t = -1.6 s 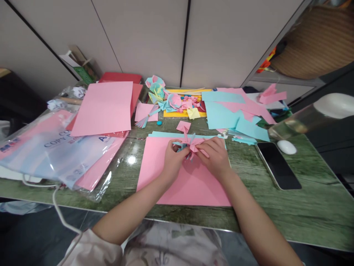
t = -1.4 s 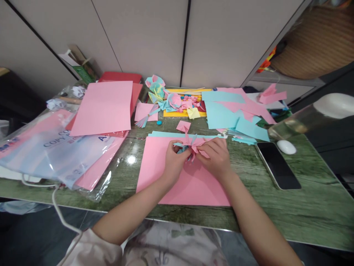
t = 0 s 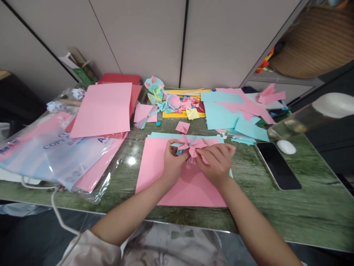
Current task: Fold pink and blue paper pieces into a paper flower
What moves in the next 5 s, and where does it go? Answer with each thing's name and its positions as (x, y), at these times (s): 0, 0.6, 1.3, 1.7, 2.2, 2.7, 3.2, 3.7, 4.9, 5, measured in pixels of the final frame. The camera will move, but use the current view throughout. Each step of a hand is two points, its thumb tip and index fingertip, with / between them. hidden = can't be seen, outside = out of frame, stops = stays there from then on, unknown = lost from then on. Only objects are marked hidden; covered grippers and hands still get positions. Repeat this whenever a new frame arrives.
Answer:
left hand: (190, 152)/(181, 144) (189, 150)/(179, 143) (188, 152)/(179, 144) (188, 150)/(180, 142) (191, 151)/(186, 141) (190, 148)/(182, 142) (187, 146)/(180, 140) (186, 146)/(183, 144) (188, 151)/(189, 139) (189, 150)/(188, 135)
right hand: (198, 152)/(198, 153) (196, 153)/(196, 152) (196, 155)/(194, 156) (194, 154)/(193, 155) (198, 148)/(195, 145) (195, 150)/(193, 148) (193, 153)/(191, 144) (192, 152)/(192, 150) (204, 145)/(205, 142) (203, 144)/(204, 144)

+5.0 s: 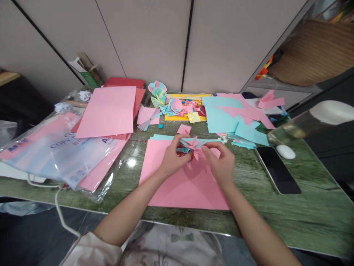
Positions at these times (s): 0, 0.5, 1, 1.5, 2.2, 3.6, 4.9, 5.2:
pink and blue paper flower: (191, 147) (193, 148) (192, 162) (190, 167) stops
left hand: (190, 152)/(190, 138) (191, 152)/(188, 136) (187, 141)/(193, 145) (193, 158)/(193, 154) (193, 156)/(189, 153) stops
right hand: (205, 147)/(205, 146) (204, 147)/(206, 152) (201, 150)/(205, 152) (194, 154)/(196, 155) (195, 155)/(194, 154) (194, 154)/(188, 149) (195, 154)/(192, 151) (194, 154)/(192, 152)

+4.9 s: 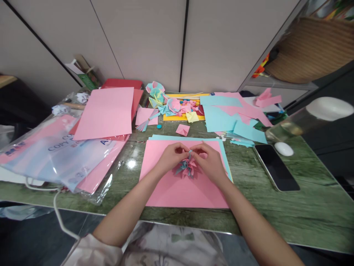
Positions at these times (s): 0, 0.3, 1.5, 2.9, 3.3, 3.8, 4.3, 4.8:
pink and blue paper flower: (188, 165) (188, 165) (191, 164) (192, 164) (193, 172) stops
left hand: (190, 154)/(189, 153) (190, 154)/(189, 153) (191, 155)/(191, 151) (193, 159)/(191, 154) (194, 165)/(196, 159) (193, 165)/(194, 158) stops
right hand: (194, 153)/(191, 151) (193, 153)/(191, 151) (193, 154)/(195, 153) (198, 151)/(196, 152) (197, 158)/(197, 155) (196, 157)/(196, 156) (200, 161)/(195, 158) (198, 163)/(196, 160)

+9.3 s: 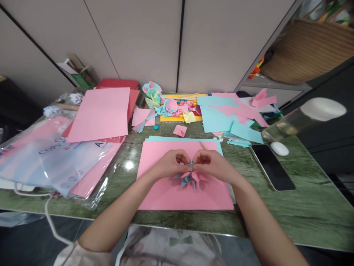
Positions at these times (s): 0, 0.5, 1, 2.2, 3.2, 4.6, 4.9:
pink and blue paper flower: (190, 177) (190, 175) (186, 173) (183, 176) (187, 157) (184, 160) (185, 160)
left hand: (193, 170)/(188, 164) (190, 171)/(187, 166) (189, 168)/(186, 165) (185, 167)/(185, 165) (189, 165)/(189, 149) (183, 165)/(180, 146) (184, 164)/(180, 147)
right hand: (195, 166)/(196, 166) (195, 170)/(196, 166) (192, 168)/(191, 169) (191, 168)/(190, 170) (199, 156)/(198, 153) (197, 162)/(197, 163) (198, 164)/(197, 165)

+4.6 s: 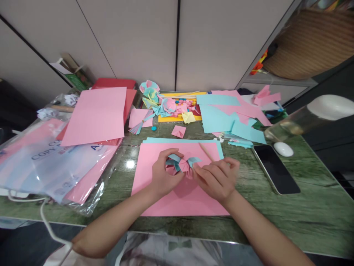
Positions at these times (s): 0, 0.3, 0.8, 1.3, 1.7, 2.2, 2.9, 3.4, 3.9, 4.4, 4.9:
left hand: (181, 170)/(177, 151) (182, 169)/(178, 151) (182, 165)/(179, 151) (184, 165)/(182, 152) (183, 165)/(182, 152) (184, 166)/(182, 152) (181, 164)/(180, 151) (181, 168)/(179, 152) (181, 162)/(179, 152) stops
right hand: (196, 167)/(195, 169) (197, 170)/(195, 171) (193, 164)/(193, 162) (192, 163)/(193, 168) (191, 163)/(193, 169) (188, 163)/(191, 167) (193, 163)/(195, 160) (192, 162)/(192, 163) (191, 165)/(188, 165) (194, 163)/(192, 165) (191, 167)/(191, 169)

